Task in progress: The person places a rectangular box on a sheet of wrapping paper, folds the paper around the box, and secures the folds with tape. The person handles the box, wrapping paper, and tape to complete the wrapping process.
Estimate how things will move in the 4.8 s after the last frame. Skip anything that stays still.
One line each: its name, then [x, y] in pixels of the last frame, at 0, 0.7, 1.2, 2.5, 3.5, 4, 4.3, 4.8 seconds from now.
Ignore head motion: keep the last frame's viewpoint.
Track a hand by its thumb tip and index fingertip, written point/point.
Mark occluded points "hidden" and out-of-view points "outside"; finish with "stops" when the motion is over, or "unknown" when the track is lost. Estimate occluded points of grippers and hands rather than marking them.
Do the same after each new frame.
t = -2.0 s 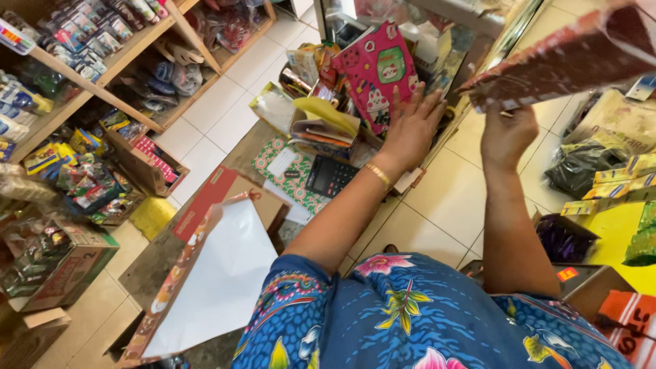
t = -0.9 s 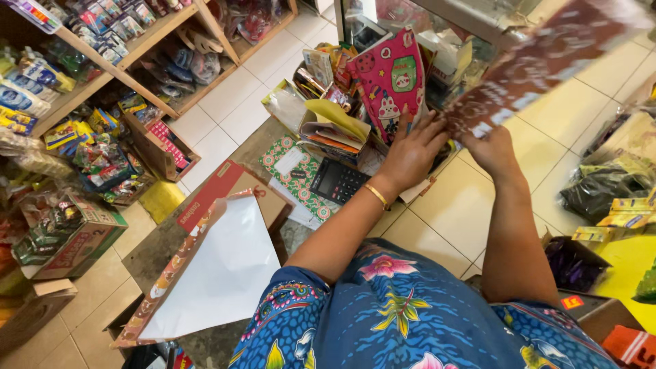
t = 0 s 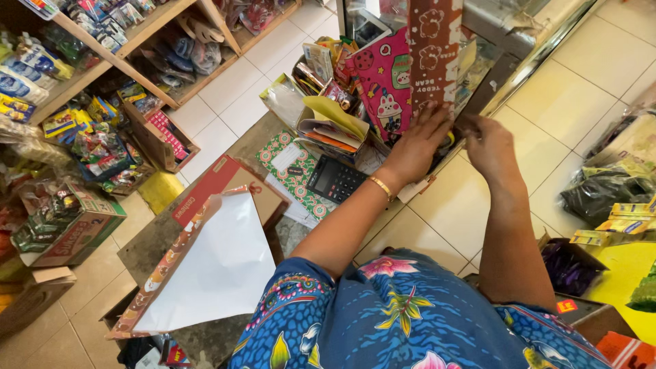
brown teddy-bear wrapping paper roll: [435, 59] [398, 75] hidden hidden hidden hidden hidden hidden
orange wrapping paper sheet with white back: [205, 264] [205, 264] [205, 264] [197, 286] [149, 313] stops
red and tan SilverQueen box: [234, 188] [234, 188] [234, 188] [265, 176] [239, 190] [237, 229] [260, 241] [267, 240]
left hand: [431, 142]/[453, 117] [372, 199]/[375, 174] [224, 289]/[202, 303] [212, 288]/[188, 283] [214, 220]/[219, 216] [195, 255]/[174, 246] [222, 261]/[199, 262] [231, 259]/[217, 257]
right hand: [468, 130]/[467, 117] [445, 132]/[437, 116] [273, 183]/[265, 161] [288, 170]/[302, 148] [269, 178]/[268, 157] [268, 203]/[262, 184] [259, 207]/[259, 199] [255, 202]/[263, 196]

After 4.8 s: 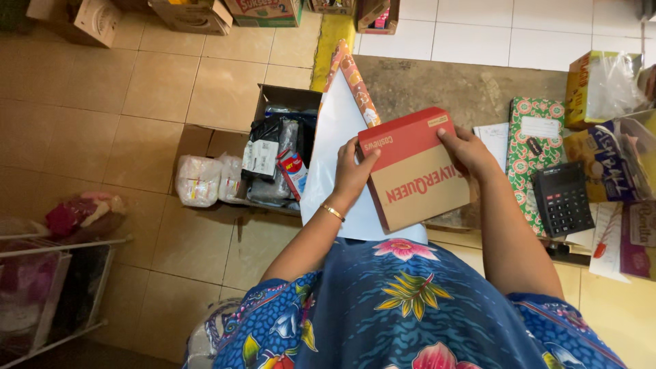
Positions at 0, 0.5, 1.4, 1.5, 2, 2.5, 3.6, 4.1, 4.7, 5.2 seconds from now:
red and tan SilverQueen box: [413, 169] [419, 164] [439, 170] [429, 168] [426, 176] [433, 174] [428, 172] [429, 178] [467, 161] [477, 175]
left hand: [377, 154]/[362, 139] [391, 168]/[379, 152] [375, 146]/[383, 138] [368, 143]/[377, 137] [390, 160]/[385, 145] [391, 160]/[388, 146] [410, 141]/[398, 143] [404, 146]/[393, 139] [411, 143]/[411, 121] [431, 168]/[426, 139]
right hand: [440, 132]/[441, 131] [420, 108]/[434, 103] [472, 103]/[468, 104] [449, 101]/[445, 100] [421, 108]/[422, 108] [419, 106]/[422, 108] [417, 104]/[423, 108] [416, 103]/[424, 105] outside/[654, 114] outside/[646, 151]

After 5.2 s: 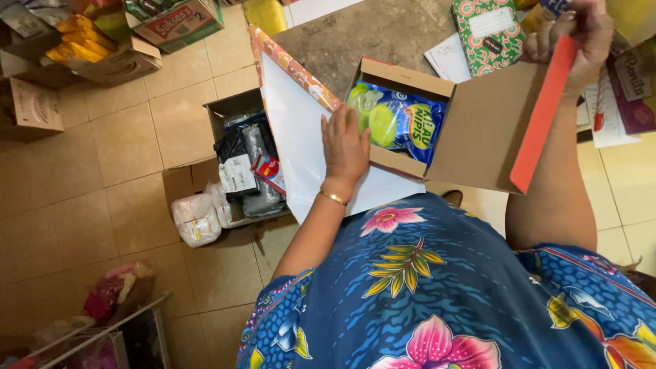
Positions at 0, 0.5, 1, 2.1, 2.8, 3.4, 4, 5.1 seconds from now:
orange wrapping paper sheet with white back: [308, 133] [308, 133] [308, 133] [308, 133] [308, 133] [308, 133] [350, 186] [334, 99]
red and tan SilverQueen box: [412, 123] [403, 128] [375, 136] [382, 146] [382, 126] [394, 128] [279, 114] [348, 130]
left hand: [371, 132]/[354, 106] [369, 139]/[353, 118] [317, 139]/[315, 126] [335, 146]/[326, 135] [325, 127]/[330, 126] [377, 146]/[345, 113] [260, 161]/[269, 145] [327, 147]/[318, 138]
right hand: [603, 15]/[567, 28] [532, 4]/[513, 14] [351, 61]/[357, 57] [335, 81]/[337, 79] [423, 110]/[445, 92] [435, 124]/[434, 110] [345, 154]/[338, 142] [391, 108]/[384, 98]

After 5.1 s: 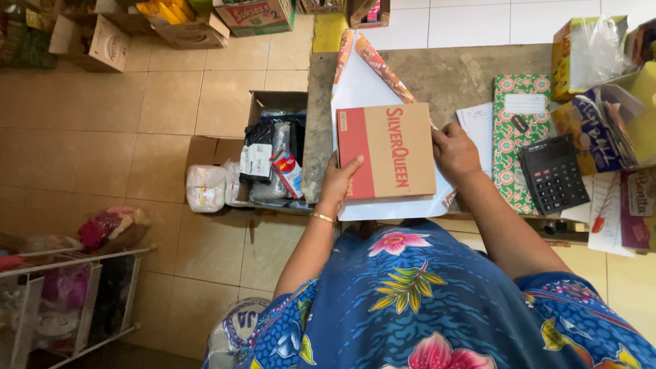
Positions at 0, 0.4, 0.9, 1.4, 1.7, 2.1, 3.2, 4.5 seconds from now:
orange wrapping paper sheet with white back: [377, 118] [382, 117] [386, 117] [385, 116] [386, 115] [387, 115] [380, 108] [389, 124]
red and tan SilverQueen box: [385, 151] [391, 143] [396, 144] [396, 145] [395, 144] [394, 138] [391, 127] [396, 146]
left hand: [361, 160]/[355, 149] [367, 149]/[359, 140] [370, 149]/[348, 135] [370, 149]/[349, 134] [368, 148]/[352, 132] [367, 143]/[347, 130] [364, 135]/[352, 121] [385, 202]/[374, 160]
right hand: [431, 143]/[428, 132] [438, 139]/[436, 127] [443, 143]/[440, 126] [452, 144]/[447, 139] [458, 158]/[451, 154] [454, 203]/[443, 196] [428, 111]/[432, 88] [452, 173]/[444, 166]

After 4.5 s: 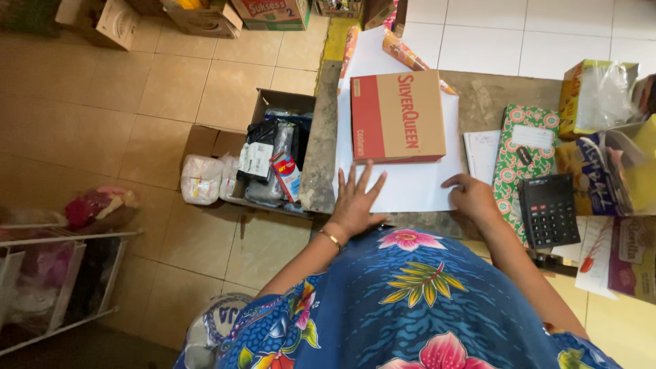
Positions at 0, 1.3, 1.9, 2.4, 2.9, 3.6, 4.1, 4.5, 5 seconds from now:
orange wrapping paper sheet with white back: [398, 138] [405, 144] [405, 159] [401, 153] [400, 148] [394, 148] [394, 145] [392, 142] [388, 137]
left hand: [386, 216]/[380, 173] [373, 188]/[370, 189] [337, 219]/[342, 207] [331, 211]/[339, 208] [332, 205]/[336, 201] [332, 192]/[332, 195] [348, 185]/[340, 169] [411, 187]/[419, 162] [408, 186]/[413, 156]
right hand: [455, 194]/[447, 186] [468, 204]/[464, 202] [473, 228]/[456, 220] [467, 227]/[471, 213] [464, 218]/[461, 212] [460, 180]/[459, 182] [454, 177]/[459, 181] [459, 153]/[465, 149] [408, 94]/[425, 77]

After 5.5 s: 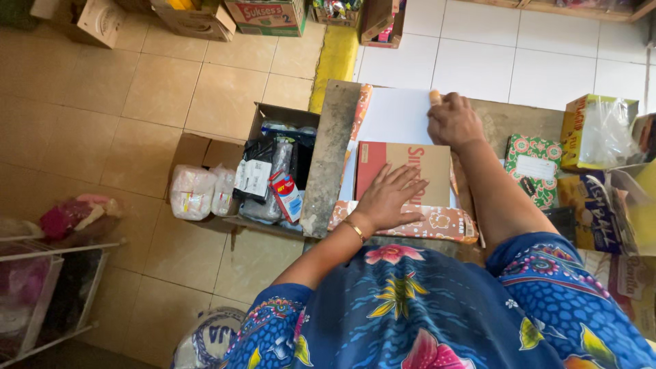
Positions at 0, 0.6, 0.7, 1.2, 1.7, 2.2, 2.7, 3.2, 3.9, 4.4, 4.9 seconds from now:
orange wrapping paper sheet with white back: [402, 164] [410, 169] [409, 170] [415, 172] [409, 162] [408, 196] [412, 197] [411, 161] [403, 162] [358, 154] [365, 172]
red and tan SilverQueen box: [404, 178] [404, 178] [404, 178] [404, 178] [404, 178] [404, 178] [404, 178] [410, 195] [404, 193] [422, 177] [407, 186]
left hand: [421, 219]/[426, 181] [425, 214]/[427, 171] [424, 200]/[419, 158] [397, 130]/[405, 93] [358, 124]/[355, 113] [347, 150]/[354, 146] [336, 158]/[345, 160] [351, 152]/[338, 143] [347, 184]/[346, 179] [337, 191]/[336, 187] [378, 225]/[377, 216]
right hand: [429, 128]/[431, 116] [460, 134]/[453, 130] [461, 141]/[454, 138] [458, 145]/[452, 140] [459, 126]/[466, 120] [474, 156]/[475, 153] [489, 169]/[478, 171] [458, 196]/[458, 197] [441, 195]/[434, 207] [458, 189]/[441, 184] [444, 197]/[429, 193]

